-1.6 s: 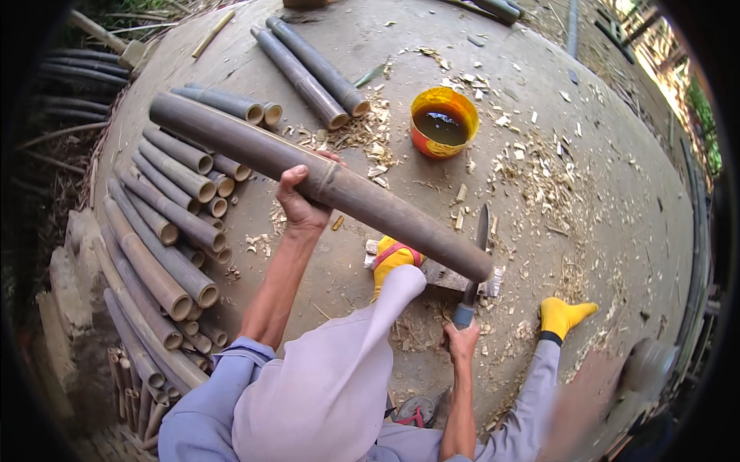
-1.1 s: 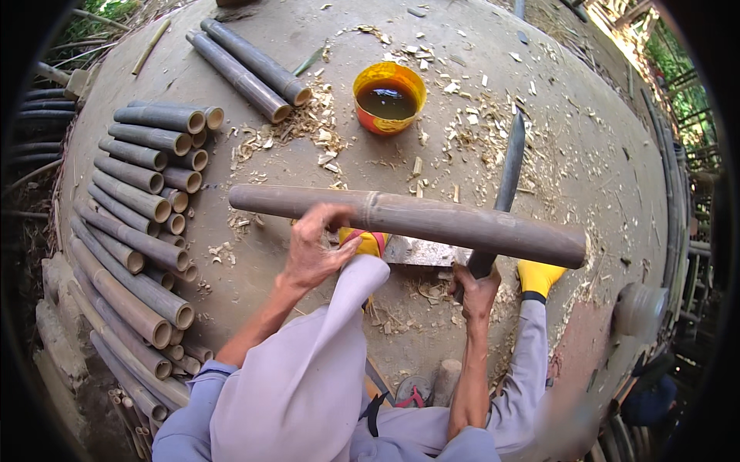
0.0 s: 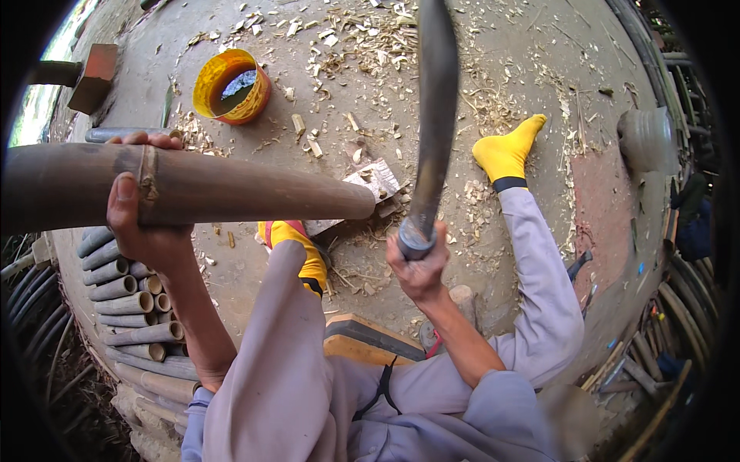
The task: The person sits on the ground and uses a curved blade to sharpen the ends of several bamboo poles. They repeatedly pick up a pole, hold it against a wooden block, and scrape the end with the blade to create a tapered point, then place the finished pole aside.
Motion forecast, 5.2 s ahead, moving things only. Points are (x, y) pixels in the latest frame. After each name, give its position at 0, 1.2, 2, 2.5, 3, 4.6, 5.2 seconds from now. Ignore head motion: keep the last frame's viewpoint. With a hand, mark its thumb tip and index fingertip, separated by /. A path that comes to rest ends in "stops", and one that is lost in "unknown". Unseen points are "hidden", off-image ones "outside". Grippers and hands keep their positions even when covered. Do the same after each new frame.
brown bamboo pole: (173, 187) (164, 210) (161, 205) (166, 193) (165, 205) (150, 219) (150, 231)
curved machete: (434, 144) (362, 169) (366, 171) (368, 172) (365, 168) (368, 154) (428, 140)
left hand: (122, 187)/(126, 134) (119, 246)/(115, 155) (116, 234)/(116, 146) (107, 200)/(113, 146) (108, 212)/(106, 157) (89, 240)/(86, 183) (102, 280)/(87, 202)
right hand: (391, 238)/(409, 227) (383, 235)/(395, 221) (388, 234)/(396, 224) (390, 241)/(397, 224) (388, 226)/(399, 216) (385, 229)/(393, 215) (374, 226)/(386, 209)

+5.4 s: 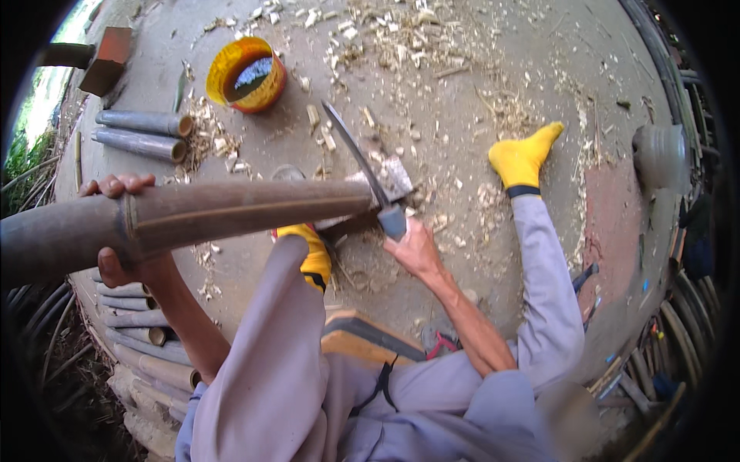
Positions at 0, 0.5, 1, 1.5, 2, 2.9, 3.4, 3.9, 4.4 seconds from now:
brown bamboo pole: (156, 219) (153, 203) (153, 220) (150, 228) (155, 211) (157, 215) (157, 218) (160, 204) (158, 220)
curved machete: (367, 171) (360, 166) (372, 157) (368, 153) (362, 167) (370, 171) (370, 166) (357, 172) (373, 163)
left hand: (106, 273)/(94, 188) (102, 215)/(105, 168) (106, 228)/(103, 183) (103, 244)/(101, 187) (95, 213)/(104, 175) (106, 236)/(105, 172) (108, 254)/(103, 173) (98, 209)/(112, 164) (105, 234)/(97, 187)

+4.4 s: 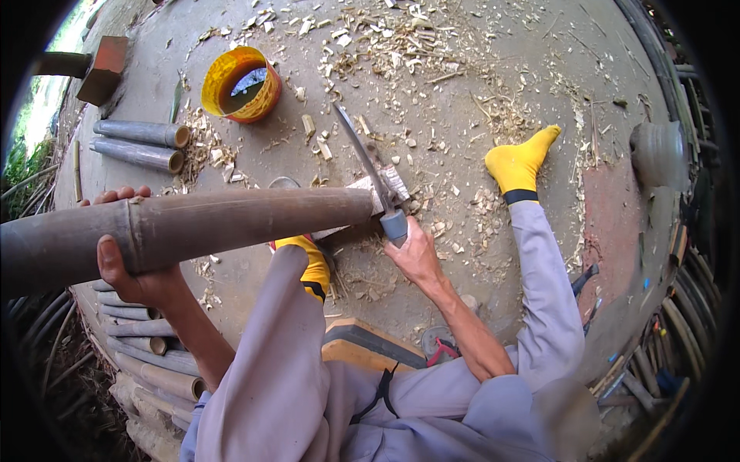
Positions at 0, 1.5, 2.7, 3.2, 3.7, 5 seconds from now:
brown bamboo pole: (156, 231) (161, 254) (169, 233) (219, 178) (212, 139) (192, 108)
dark striped bamboo pole: (136, 154) (136, 154) (136, 154) (136, 154) (136, 154) (134, 189)
curved machete: (371, 171) (376, 155) (387, 180) (376, 193) stops
left hand: (103, 246)/(95, 199) (97, 283)/(93, 222) (171, 280)/(138, 185) (221, 176)/(237, 170) (221, 174)/(219, 166) (178, 205)/(194, 193)
right hand: (390, 240)/(402, 226) (389, 235)/(401, 220) (388, 256)/(395, 246) (346, 299)/(349, 239) (239, 229)/(259, 196) (338, 255)/(338, 241)

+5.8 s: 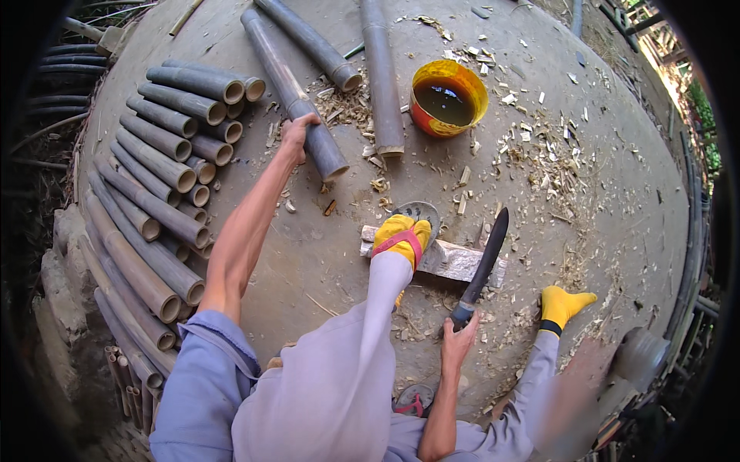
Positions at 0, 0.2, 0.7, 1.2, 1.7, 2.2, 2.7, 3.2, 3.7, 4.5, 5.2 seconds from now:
dark striped bamboo pole: (293, 95) (305, 121) (370, 114) (385, 173) (395, 173) (406, 178) (406, 186) (409, 192) (420, 193) (398, 175) (405, 195)
curved machete: (486, 266) (489, 265) (501, 271) (523, 258) (533, 258) (565, 291) (546, 276) (499, 257) (492, 253) (558, 277) (498, 251)
left hand: (317, 118)/(309, 120) (306, 120)/(327, 122) (377, 125)/(400, 107) (400, 148)/(397, 97) (430, 163)/(429, 98) (446, 171)/(437, 104) (445, 190)/(442, 103) (455, 215)/(455, 106) (446, 234)/(482, 112) (463, 162)/(448, 80) (446, 228)/(478, 101)
right hand: (454, 320)/(477, 310) (451, 314)/(468, 309) (455, 319)/(470, 315) (474, 315)/(495, 310) (475, 308)/(491, 309) (475, 311)/(491, 311) (470, 308)/(486, 307) (470, 303)/(485, 303) (467, 303)/(478, 298) (485, 306)/(499, 304) (473, 312)/(486, 306)

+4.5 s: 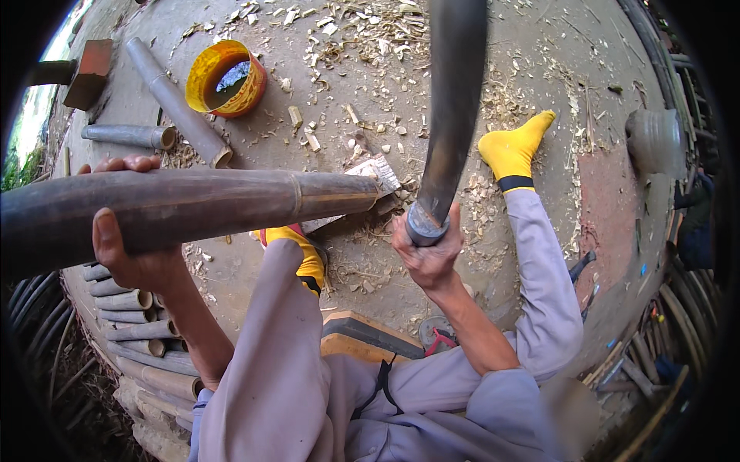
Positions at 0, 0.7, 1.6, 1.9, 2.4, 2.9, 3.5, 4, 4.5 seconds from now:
dark striped bamboo pole: (173, 208) (176, 221) (174, 209) (173, 221) (173, 226) (176, 228) (183, 226) (174, 225) (172, 233)
curved machete: (450, 127) (365, 156) (372, 151) (367, 152) (369, 160) (361, 157) (447, 131) (422, 127) (359, 156)
left hand: (100, 223)/(93, 163) (117, 273)/(92, 168) (84, 226)/(85, 167) (84, 256)/(80, 187) (89, 257)/(85, 193) (102, 301)/(76, 196) (108, 319)/(74, 205) (89, 283)/(69, 202) (102, 313)/(67, 205)

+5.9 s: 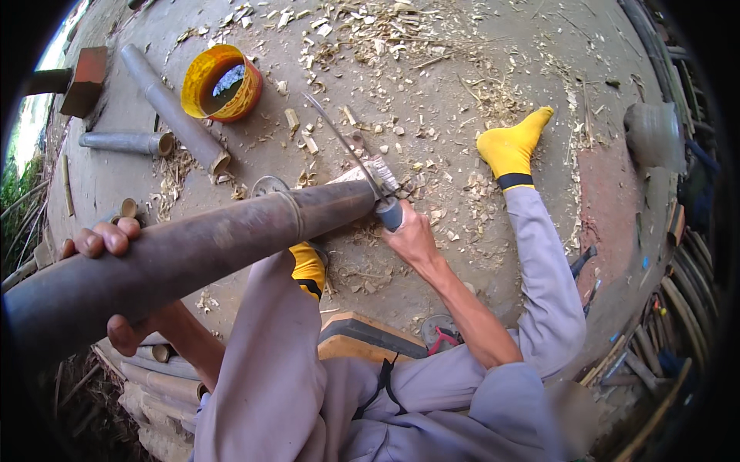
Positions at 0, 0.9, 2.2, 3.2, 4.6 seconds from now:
dark striped bamboo pole: (176, 259) (182, 264) (55, 263) (157, 238) (168, 263)
curved machete: (356, 159) (361, 167) (375, 159) (348, 153) (381, 131)
left hand: (121, 341)/(68, 246) (106, 344)/(65, 260) (70, 261)/(54, 239) (71, 267)/(75, 222) (98, 337)/(73, 255)
right hand: (389, 224)/(396, 208) (391, 226)/(396, 215) (390, 224)/(405, 206) (364, 232)/(378, 215) (369, 224)/(382, 211)

